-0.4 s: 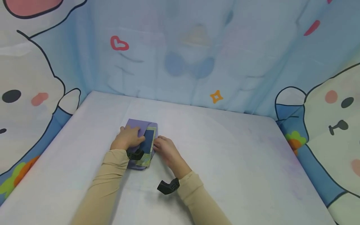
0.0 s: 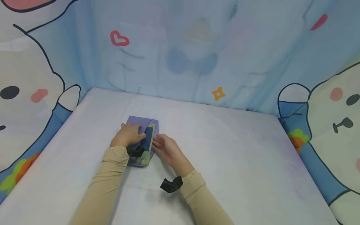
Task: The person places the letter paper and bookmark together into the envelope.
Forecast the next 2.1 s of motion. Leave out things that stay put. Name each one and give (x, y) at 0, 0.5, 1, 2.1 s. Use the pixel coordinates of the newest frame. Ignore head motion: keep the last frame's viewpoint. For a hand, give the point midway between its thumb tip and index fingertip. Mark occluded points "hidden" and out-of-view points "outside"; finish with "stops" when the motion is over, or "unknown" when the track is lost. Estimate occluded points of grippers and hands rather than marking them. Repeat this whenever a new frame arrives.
right hand: (168, 135) (168, 133) (164, 135) (170, 124)

